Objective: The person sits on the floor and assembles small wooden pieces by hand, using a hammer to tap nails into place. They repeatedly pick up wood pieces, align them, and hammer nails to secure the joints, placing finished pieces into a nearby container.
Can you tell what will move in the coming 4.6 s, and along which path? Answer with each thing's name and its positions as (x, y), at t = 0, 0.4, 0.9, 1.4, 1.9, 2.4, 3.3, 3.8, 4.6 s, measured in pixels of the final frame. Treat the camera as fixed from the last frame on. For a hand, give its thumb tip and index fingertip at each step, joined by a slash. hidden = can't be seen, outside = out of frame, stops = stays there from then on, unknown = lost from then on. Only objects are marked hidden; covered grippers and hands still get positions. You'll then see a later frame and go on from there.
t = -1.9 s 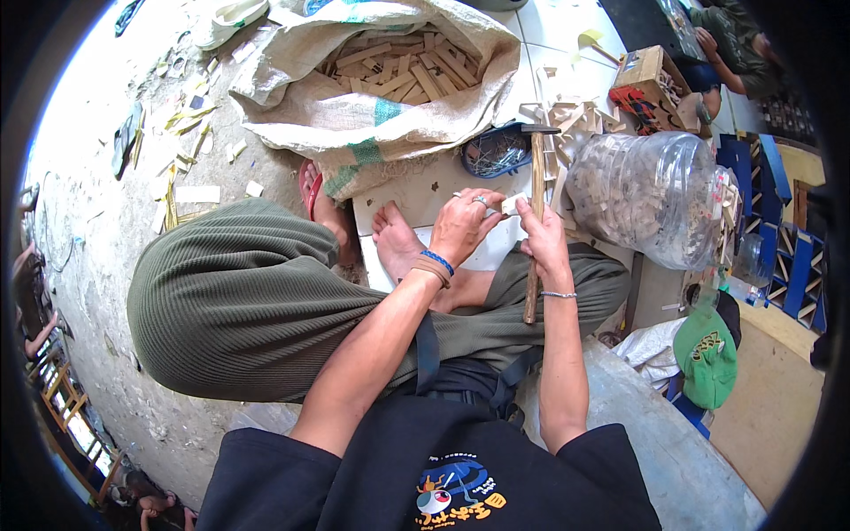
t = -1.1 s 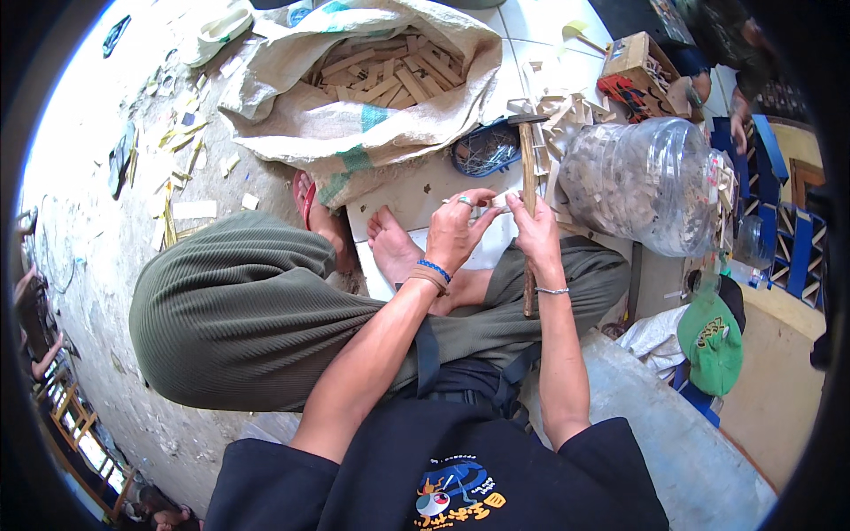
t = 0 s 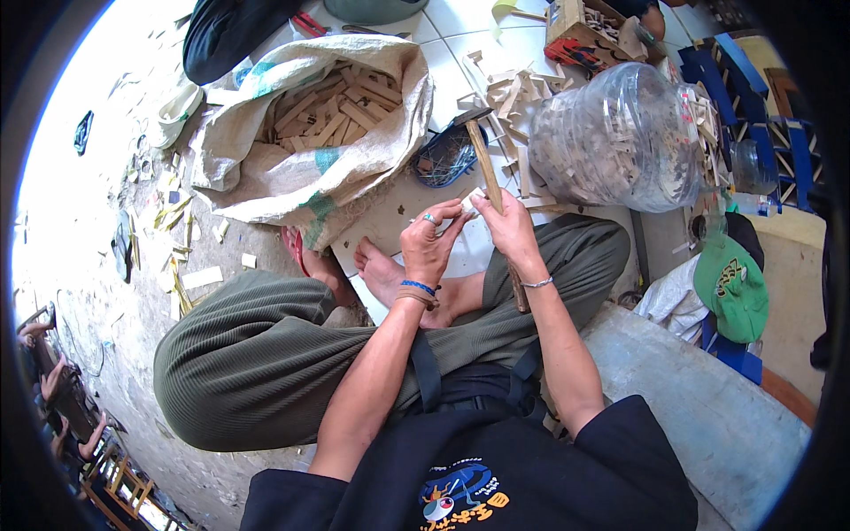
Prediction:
hammer with wooden handle: (493, 186) (511, 186) (501, 244) (509, 244) (503, 245) (501, 245) (507, 236) (507, 239) (513, 245)
left hand: (466, 216)/(458, 209) (467, 217)/(460, 209) (469, 218)/(464, 210) (469, 217)/(462, 210) (472, 216)/(463, 210) (474, 219)/(453, 192) (470, 214)/(459, 196) (469, 214)/(465, 194) (472, 215)/(456, 189)
right hand: (474, 196)/(480, 201) (510, 212)/(518, 184) (510, 281)/(512, 245) (516, 284)/(522, 249) (516, 281)/(515, 247) (519, 284)/(514, 249) (515, 271)/(520, 237) (517, 274)/(521, 240) (524, 279)/(523, 248)

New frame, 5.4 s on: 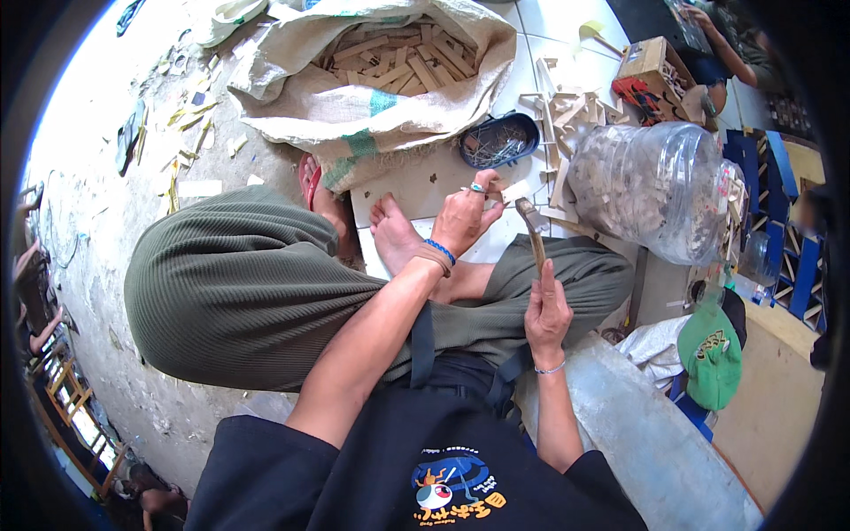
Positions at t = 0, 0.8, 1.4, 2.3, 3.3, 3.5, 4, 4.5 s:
hammer with wooden handle: (538, 250) (538, 243) (529, 239) (606, 196) (631, 206) (619, 211) (555, 240) (543, 322)
small pale wooden slat: (515, 191) (512, 192) (513, 196) (550, 208) (563, 243) (558, 246) (512, 163) hidden
left hand: (500, 205)/(494, 176) (502, 207)/(494, 175) (498, 206)/(491, 174) (539, 202)/(544, 181) (542, 219)/(578, 217) (542, 223)/(575, 222) (507, 162)/(507, 149) (551, 65)/(538, 39)
right hand: (532, 282)/(545, 254) (534, 277)/(548, 248) (531, 271)/(543, 240) (576, 207)/(554, 215) (575, 244)/(561, 241) (568, 243)/(555, 242) (532, 263)/(531, 269) (532, 340)/(541, 332)

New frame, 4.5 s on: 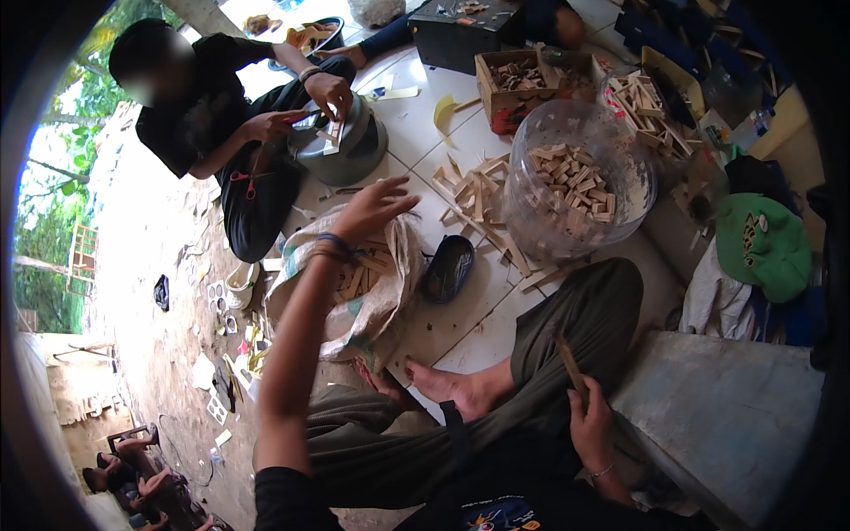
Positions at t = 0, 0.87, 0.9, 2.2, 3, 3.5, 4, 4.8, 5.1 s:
hammer with wooden handle: (574, 372) hidden hidden (566, 392) stops
white woven sack of wood pieces: (348, 281) (348, 281) (348, 281) (341, 309) (330, 290) (338, 296) stops
small wooden piece: hidden hidden hidden hidden hidden hidden hidden (469, 324) (498, 312)
left hand: (415, 201)/(403, 181) (374, 301)/(365, 288) (373, 300)/(365, 287) (353, 364)/(334, 371) (330, 340)/(315, 354) (333, 345)/(325, 352) (333, 342)/(331, 338) (351, 471)/(340, 412) (437, 447)/(419, 400)
right hand: (573, 393)/(582, 379) (414, 316)/(408, 299) (396, 307)/(390, 292) (388, 329)/(386, 330) (353, 305)/(355, 298) (340, 318)/(340, 310) (343, 324)/(342, 317) (468, 323)/(473, 320) (497, 313)/(506, 312)

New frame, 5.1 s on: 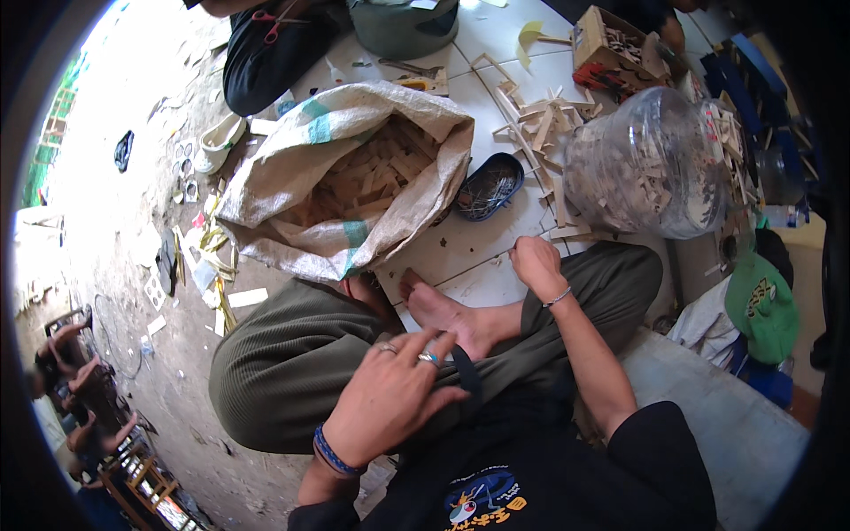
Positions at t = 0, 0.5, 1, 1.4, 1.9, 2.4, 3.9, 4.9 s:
small wooden piece: (511, 251) (511, 254) (507, 256) (507, 251) (504, 275) (510, 298) (499, 293) (425, 273)
left hand: (462, 397)/(452, 334) (459, 378)/(444, 322) (461, 377)/(446, 319) (459, 373)/(445, 316) (469, 315)/(474, 277) (483, 306)/(485, 293) (479, 306)/(480, 281) (418, 286)/(425, 258)
right hand: (512, 252)/(519, 253) (511, 251)/(516, 255) (507, 248)/(512, 251) (504, 245)/(509, 252) (518, 278)/(500, 273) (520, 286)/(496, 304) (507, 287)/(482, 291) (429, 190)/(421, 184)

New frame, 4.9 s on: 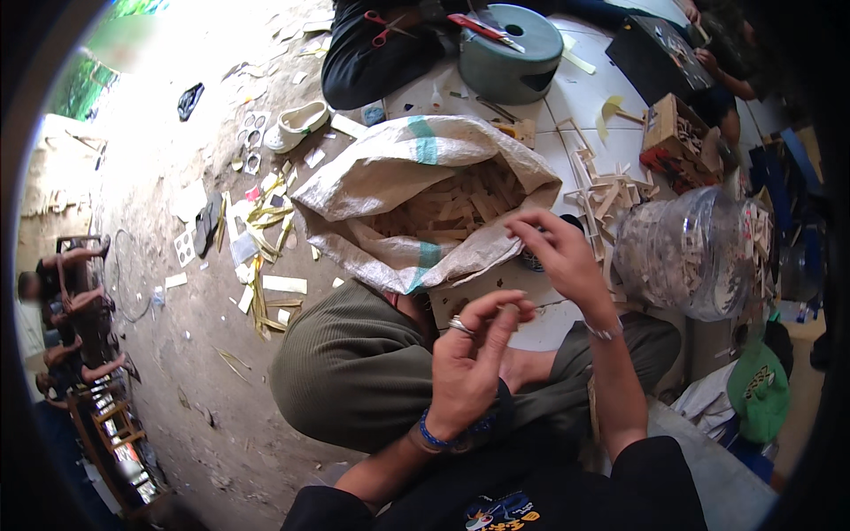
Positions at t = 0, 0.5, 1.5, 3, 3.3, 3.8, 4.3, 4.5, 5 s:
small wooden piece: (515, 308) (522, 328) (510, 302) stops
left hand: (508, 318)/(516, 295) (520, 346)/(521, 313) (511, 300)/(511, 296) stops
right hand: (517, 236)/(509, 228) (463, 206)/(468, 194) (526, 309)/(537, 297) (526, 308)/(532, 295) stops

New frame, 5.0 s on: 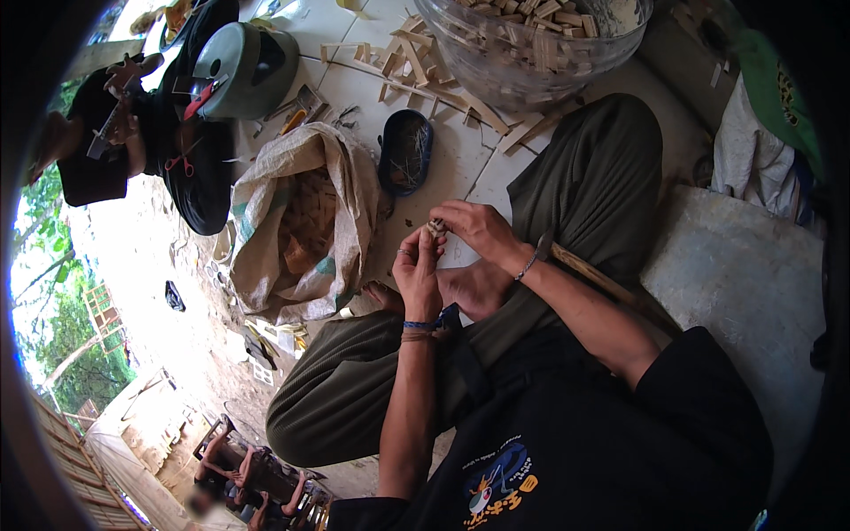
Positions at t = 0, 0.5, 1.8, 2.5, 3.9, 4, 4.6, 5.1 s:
small wooden piece: (433, 230) (436, 229) (437, 223) (436, 223) (440, 218) (440, 218) (444, 216) (447, 212)
small wooden piece: (440, 226) (442, 226) (444, 221) (442, 221) (447, 215) (447, 215) (451, 212) (452, 210)
left hand: (423, 233)/(429, 227) (425, 234)/(430, 228) (430, 228)/(430, 216) (426, 228)/(429, 218) (432, 224)/(432, 214) stops
right hand: (447, 225)/(435, 212) (447, 225)/(436, 213) (451, 220)/(439, 207) (449, 222)/(438, 211) (452, 219)/(441, 206) (453, 219)/(441, 207) (454, 218)/(445, 204) (456, 220)/(447, 197)

